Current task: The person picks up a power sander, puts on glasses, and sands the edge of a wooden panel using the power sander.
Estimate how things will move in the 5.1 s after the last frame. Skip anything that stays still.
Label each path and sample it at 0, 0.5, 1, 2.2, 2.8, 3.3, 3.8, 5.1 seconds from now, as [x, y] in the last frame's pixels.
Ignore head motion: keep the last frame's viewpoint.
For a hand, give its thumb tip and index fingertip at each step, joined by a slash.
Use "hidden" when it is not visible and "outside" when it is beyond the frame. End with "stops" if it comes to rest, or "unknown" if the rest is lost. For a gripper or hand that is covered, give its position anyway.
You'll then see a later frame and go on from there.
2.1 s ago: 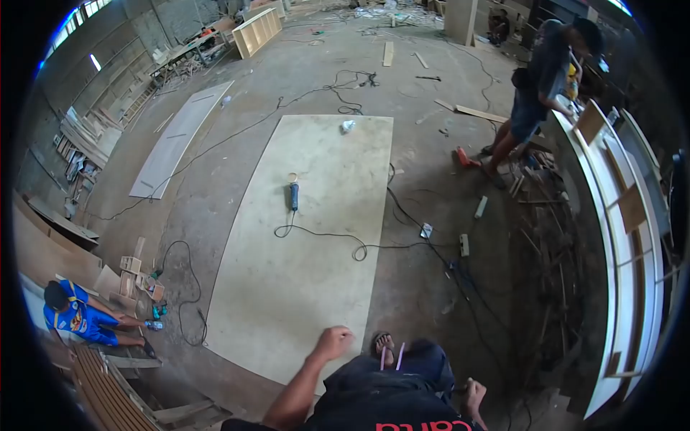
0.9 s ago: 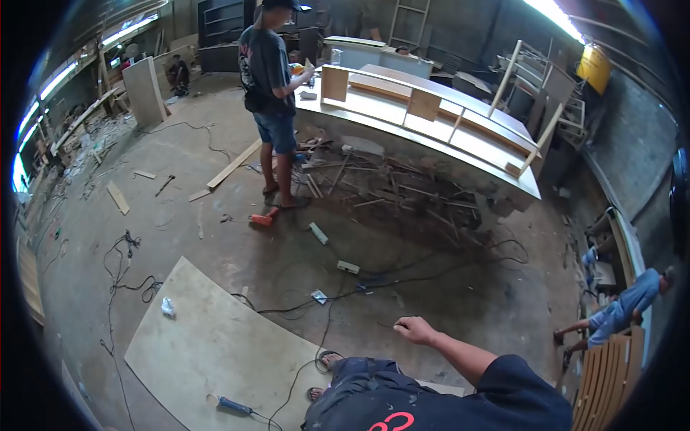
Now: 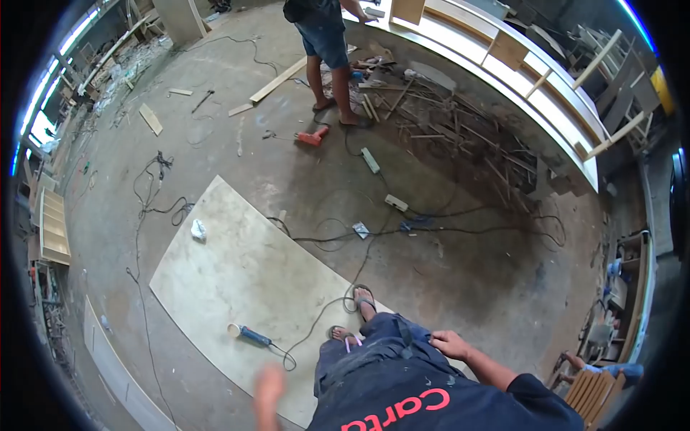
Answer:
blue power sander: [251, 335] [251, 335] [251, 335] [247, 332] [253, 323] [481, 313] [580, 301] [601, 286]
left hand: [277, 338]/[279, 332] [324, 342]/[328, 342] [334, 386]/[340, 385] [266, 336]/[263, 340] [277, 336]/[278, 334] [432, 356]/[435, 342] [572, 290]/[580, 258] [597, 270]/[594, 269]
right hand: [432, 342]/[435, 349] [425, 311]/[426, 319] [442, 318]/[440, 327] [342, 315]/[346, 315] [389, 333]/[393, 331] [453, 335]/[446, 305] [532, 320]/[542, 300] [568, 298]/[576, 293]

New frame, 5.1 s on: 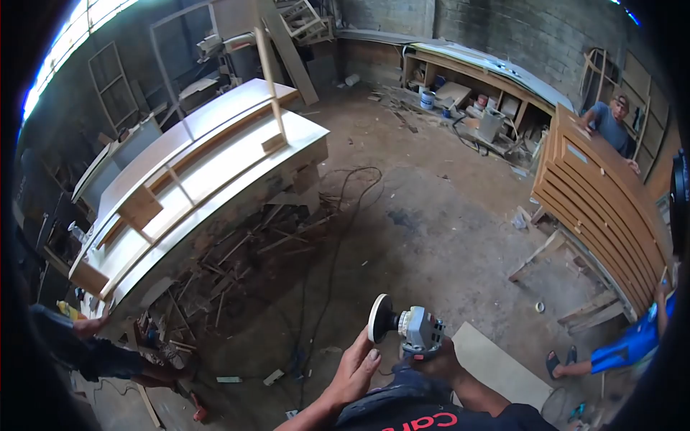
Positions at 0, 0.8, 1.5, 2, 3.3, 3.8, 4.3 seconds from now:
blue power sander: [416, 336] [451, 119] [404, 90] [401, 67] [294, 86] [278, 117] [276, 123]
left hand: [378, 352]/[383, 320] [435, 195]/[432, 197] [408, 156]/[406, 160] [380, 98]/[378, 99] [309, 84]/[308, 88] [290, 114]/[292, 119] [289, 122]/[290, 124]
right hand: [409, 363]/[413, 336] [450, 135]/[447, 126] [409, 97]/[404, 95] [405, 75]/[398, 72] [311, 74]/[309, 77] [313, 81]/[313, 84] [329, 87]/[331, 88]

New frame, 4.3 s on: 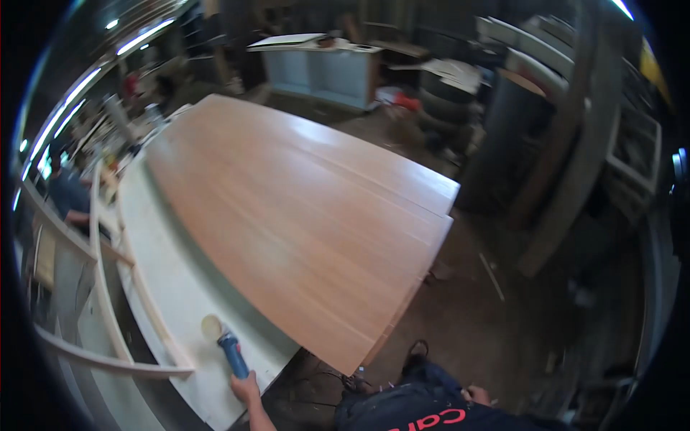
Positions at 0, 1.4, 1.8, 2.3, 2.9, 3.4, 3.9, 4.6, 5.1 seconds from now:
blue power sander: [232, 352] [233, 367] stops
left hand: [251, 373]/[241, 377] [464, 197]/[443, 191] [385, 171]/[368, 178] [378, 160]/[364, 166] [305, 111]/[288, 113] [276, 109]/[262, 112] [241, 86]/[238, 93] [232, 97]/[233, 103] [242, 92]/[243, 97]
right hand: [462, 395]/[466, 395] [528, 250]/[530, 253] [499, 193]/[501, 195] [467, 158]/[468, 160] [390, 119]/[395, 120] [307, 85]/[312, 87] [233, 82]/[233, 84] [189, 113]/[188, 114] [187, 109]/[186, 109]

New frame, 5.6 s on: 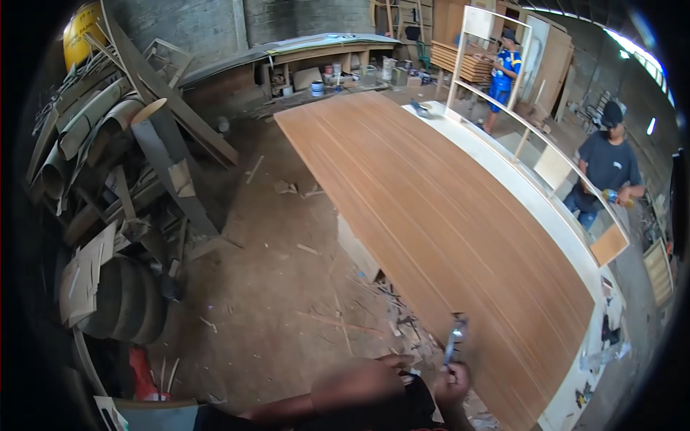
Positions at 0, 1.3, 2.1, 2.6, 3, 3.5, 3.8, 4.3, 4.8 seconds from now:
black-framed glasses: [456, 338] [235, 89] hidden hidden hidden hidden hidden hidden hidden
left hand: [407, 378]/[413, 363] [223, 91]/[226, 86] [242, 54]/[248, 51] [267, 47]/[271, 45] [279, 42]/[279, 40] [309, 39]/[309, 38] [334, 36]/[334, 35] [383, 48]/[387, 50] [415, 111]/[420, 110]
right hand: [444, 373]/[445, 370] [252, 91]/[252, 91] [259, 51]/[261, 49] [282, 70]/[285, 71] [283, 95]/[284, 98] [317, 98]/[324, 98] [319, 100]/[326, 102] [335, 94]/[336, 97] [344, 85]/[344, 87]

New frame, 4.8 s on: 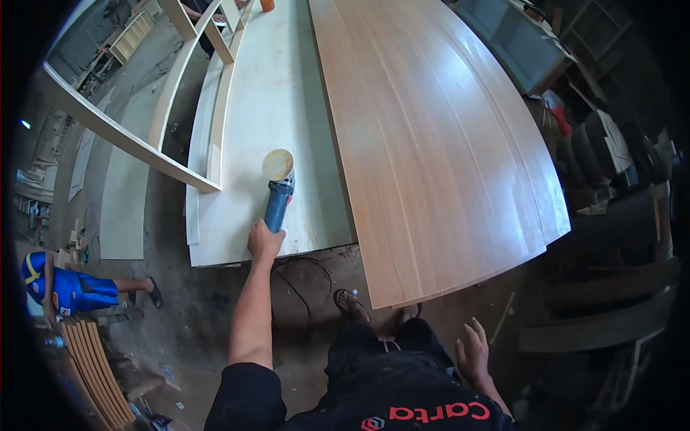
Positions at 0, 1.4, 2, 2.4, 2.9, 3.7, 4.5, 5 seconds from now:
blue power sander: [278, 200] [553, 364] [478, 417] outside outside [520, 382] [498, 332] [503, 324]
left hand: [280, 231]/[264, 230] [360, 386]/[337, 393] outside outside [368, 421]/[354, 407] [433, 325]/[441, 299] [467, 386]/[469, 370] [484, 376]/[483, 355]
right hand: [457, 343]/[464, 326] [572, 362]/[553, 344] [482, 430]/[463, 409] outside outside/[499, 430] [502, 399]/[515, 378] [505, 344]/[497, 335] [514, 332]/[503, 326]

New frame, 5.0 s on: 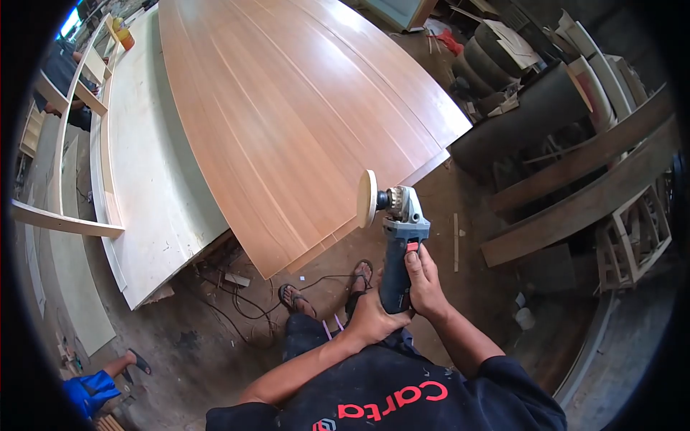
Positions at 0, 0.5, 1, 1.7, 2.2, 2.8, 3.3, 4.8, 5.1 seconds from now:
blue power sander: [400, 246] [407, 257] [350, 280] [301, 296] [297, 299] [308, 296] [318, 289] [376, 250] [338, 275]
left hand: [411, 312]/[401, 288] [410, 325]/[406, 303] [267, 270]/[267, 270] [245, 255]/[258, 263] [237, 252]/[260, 263] [236, 251]/[261, 264] unknown
right hand: [411, 251]/[398, 249] [403, 261]/[396, 255] [349, 308]/[363, 282] [305, 325]/[316, 298] [301, 328]/[312, 300] [310, 327]/[326, 299] [313, 323]/[329, 295] [371, 281]/[390, 256] [339, 305]/[355, 276]

